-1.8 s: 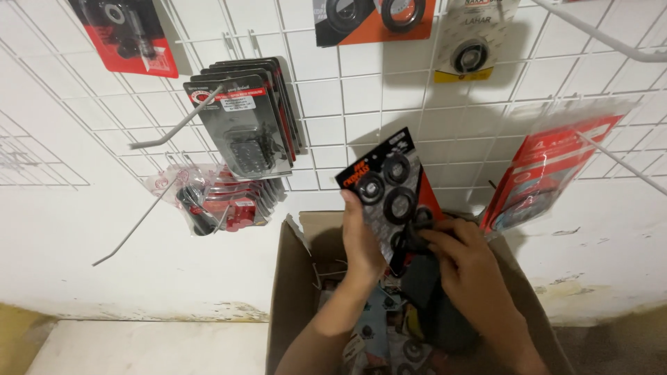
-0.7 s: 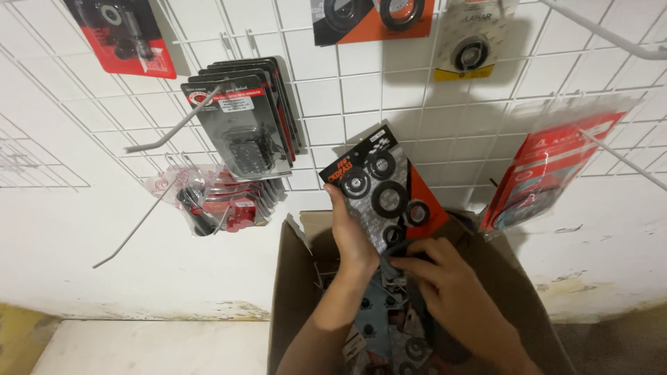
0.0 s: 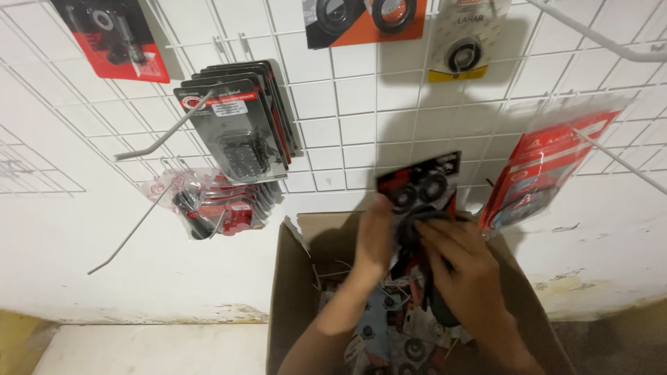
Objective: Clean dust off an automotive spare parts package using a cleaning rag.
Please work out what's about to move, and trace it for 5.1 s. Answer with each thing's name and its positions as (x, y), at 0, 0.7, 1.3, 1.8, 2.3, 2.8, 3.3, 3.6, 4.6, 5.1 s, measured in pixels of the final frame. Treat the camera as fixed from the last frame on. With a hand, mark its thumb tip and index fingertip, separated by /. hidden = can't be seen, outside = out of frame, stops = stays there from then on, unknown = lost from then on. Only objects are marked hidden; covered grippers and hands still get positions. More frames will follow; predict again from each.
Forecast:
CKDPASS oil seal pack with large rings: (417, 208) (421, 212) (392, 222) (413, 186) (405, 77) (399, 70) (390, 66) (383, 88) (397, 32) hidden
dark gray and yellow cleaning rag: (438, 266) (436, 261) (385, 339) (385, 339) (385, 339) (385, 339) (385, 339) (385, 339) (385, 339) (410, 273)
left hand: (382, 202)/(409, 187) (395, 198)/(410, 199) (349, 192)/(362, 210) (373, 176)/(341, 128) (349, 48)/outside (349, 40)/outside (336, 34)/outside (345, 61)/(318, 12) (361, 37)/outside (431, 211)/(429, 202)
right hand: (427, 248)/(419, 226) (447, 208)/(448, 198) (442, 215)/(429, 215) (458, 189)/(466, 171) (452, 59)/outside (439, 52)/outside (431, 48)/outside (416, 77)/(431, 27) (429, 50)/(470, 2) (385, 258)/(392, 234)

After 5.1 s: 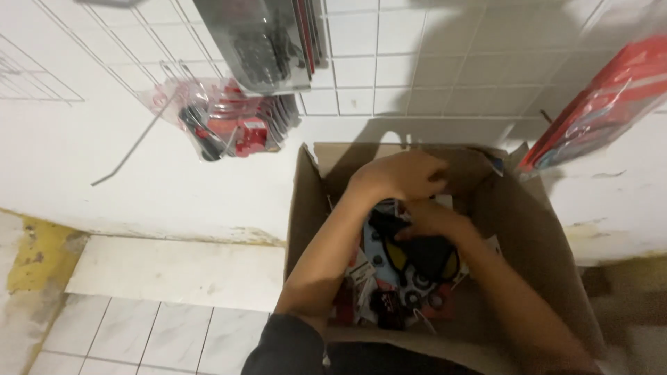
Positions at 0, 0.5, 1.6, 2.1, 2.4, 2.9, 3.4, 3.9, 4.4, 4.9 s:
CKDPASS oil seal pack with small rings: (419, 289) (419, 289) (420, 182) (436, 184) (443, 194) (446, 193) (435, 196) (437, 204) (445, 215) (432, 187)
dark gray and yellow cleaning rag: (419, 250) (438, 218) (481, 154) (515, 139) (469, 170) (465, 170) (438, 177) (485, 159) (458, 169) (453, 198)
left hand: (444, 180)/(443, 174) (388, 224)/(381, 216) (419, 113)/(422, 117) (397, 164)/(414, 159) (441, 184)/(462, 186) (444, 196)/(464, 166) (409, 186)/(439, 182) (404, 182)/(440, 176) (416, 187)/(454, 186) (403, 167)/(437, 153)
right hand: (394, 234)/(401, 213) (443, 211)/(435, 192) (471, 144)/(468, 129) (522, 150)/(563, 132) (465, 192)/(475, 163) (458, 175)/(463, 152) (459, 193)/(437, 175) (496, 172)/(483, 161) (469, 195)/(463, 177) (439, 227)/(426, 215)

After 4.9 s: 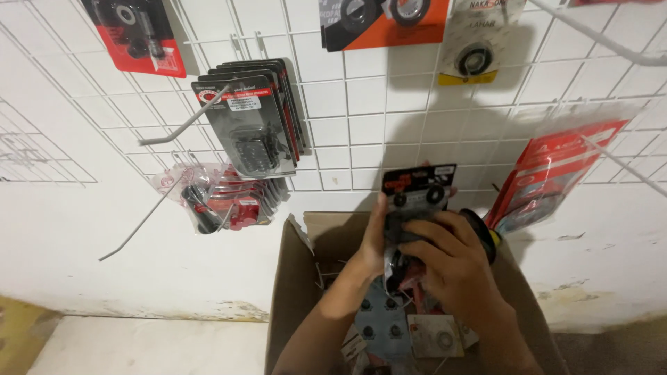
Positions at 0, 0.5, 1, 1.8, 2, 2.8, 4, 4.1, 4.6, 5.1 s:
CKDPASS oil seal pack with small rings: (414, 217) (421, 216) (423, 217) (401, 210) (433, 220) (426, 225) (427, 250) (428, 250) (429, 241) (401, 209)
dark gray and yellow cleaning rag: (432, 231) (436, 221) (430, 220) (431, 219) (442, 217) (465, 208) (442, 217) (443, 215) (437, 217) (405, 255)
left hand: (384, 196)/(418, 181) (390, 170)/(434, 183) (394, 211)/(426, 165) (358, 189)/(426, 172) (420, 216)/(443, 217) (395, 206)/(415, 204) (412, 206)/(430, 217) (418, 203)/(436, 216) (388, 209)/(426, 221) (376, 200)/(415, 171)
right hand: (421, 260)/(407, 248) (446, 226)/(417, 239) (453, 224)/(428, 227) (423, 230)/(427, 211) (434, 229)/(433, 208) (456, 213)/(463, 188) (444, 223)/(441, 215) (438, 224)/(432, 216) (429, 237)/(433, 221) (399, 275)/(394, 259)

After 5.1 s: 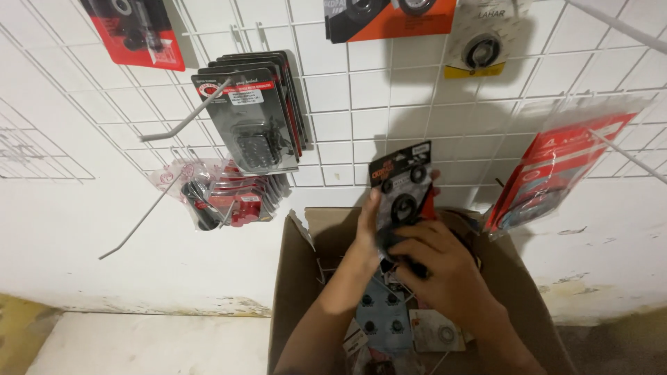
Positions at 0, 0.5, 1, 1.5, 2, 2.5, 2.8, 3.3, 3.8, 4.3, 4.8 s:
CKDPASS oil seal pack with small rings: (402, 203) (397, 202) (383, 191) (372, 195) (381, 197) (392, 203) (386, 210) (390, 201) (385, 204) (376, 193) (378, 183)
dark gray and yellow cleaning rag: (406, 250) (414, 246) (405, 265) (417, 250) (424, 252) (435, 251) (417, 264) (436, 247) (418, 239) (421, 221) (411, 225)
left hand: (378, 194)/(417, 165) (373, 198)/(414, 158) (337, 182)/(382, 158) (337, 178)/(397, 149) (356, 197)/(403, 155) (352, 197)/(402, 157) (349, 191)/(405, 154) (344, 183)/(409, 154) (352, 204)/(397, 158) (349, 174)/(406, 151) (340, 162)/(393, 140)
right hand: (400, 270)/(396, 254) (412, 258)/(411, 236) (400, 278)/(396, 259) (411, 262)/(412, 238) (416, 265)/(416, 240) (424, 261)/(425, 239) (410, 279)/(407, 257) (425, 257)/(426, 235) (417, 241)/(414, 218) (417, 226)/(419, 213) (406, 233)/(400, 209)

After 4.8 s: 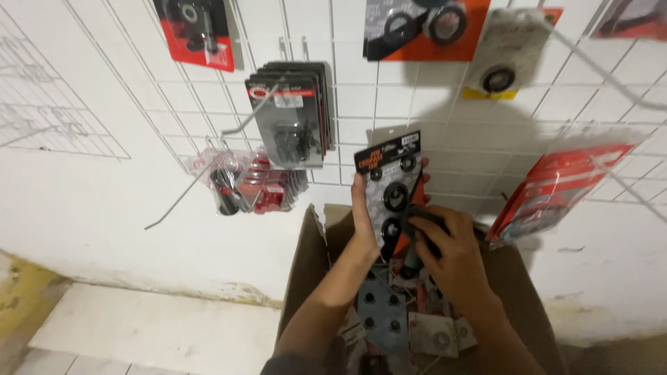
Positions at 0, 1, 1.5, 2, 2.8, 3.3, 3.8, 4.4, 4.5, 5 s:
CKDPASS oil seal pack with small rings: (393, 195) (400, 205) (378, 196) (407, 219) (410, 224) (420, 215) (414, 219) (425, 236) (420, 241) (418, 237)
dark gray and yellow cleaning rag: (422, 234) (425, 242) (416, 266) (436, 219) (436, 228) (418, 240) (413, 243) (445, 210) (424, 213) (454, 206)
left hand: (358, 173)/(408, 155) (361, 197)/(409, 163) (342, 191)/(384, 168) (355, 200)/(392, 186) (368, 205)/(400, 196) (397, 206)/(443, 195) (366, 199)/(401, 196) (397, 213)/(417, 222) (404, 201)/(433, 210) (386, 208)/(404, 212)
right hand: (418, 242)/(413, 220) (421, 248)/(415, 225) (409, 274)/(403, 257) (434, 204)/(428, 196) (430, 219)/(432, 209) (411, 249)/(413, 238) (404, 238)/(407, 231) (442, 200)/(443, 201) (417, 216)/(417, 214) (452, 197)/(454, 198)

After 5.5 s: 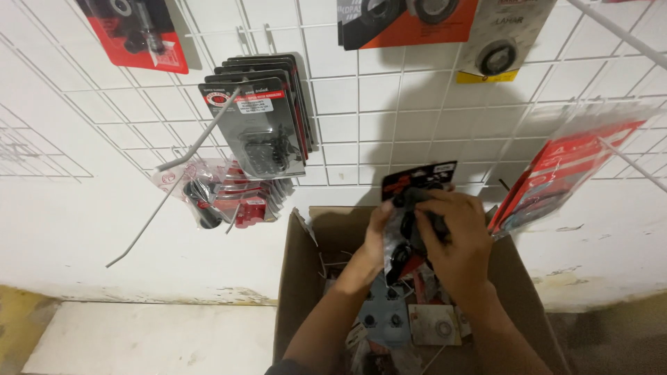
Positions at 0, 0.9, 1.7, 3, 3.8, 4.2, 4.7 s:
CKDPASS oil seal pack with small rings: (410, 221) (394, 208) (370, 198) (406, 207) (385, 214) (401, 218) (406, 222)
dark gray and yellow cleaning rag: (424, 215) (446, 215) (431, 240) (431, 211) (466, 258) (473, 234) (452, 226)
left hand: (379, 207)/(402, 201) (348, 186)/(382, 175) (357, 190)/(380, 152) (398, 204)/(435, 187) (373, 172)/(404, 168) (363, 181)/(401, 175) (359, 178)/(401, 171)
right hand: (417, 209)/(418, 207) (436, 218)/(429, 220) (423, 244)/(431, 229) (405, 252)/(448, 183) (505, 198)/(486, 199) (510, 211)/(493, 220) (467, 199)/(472, 192)

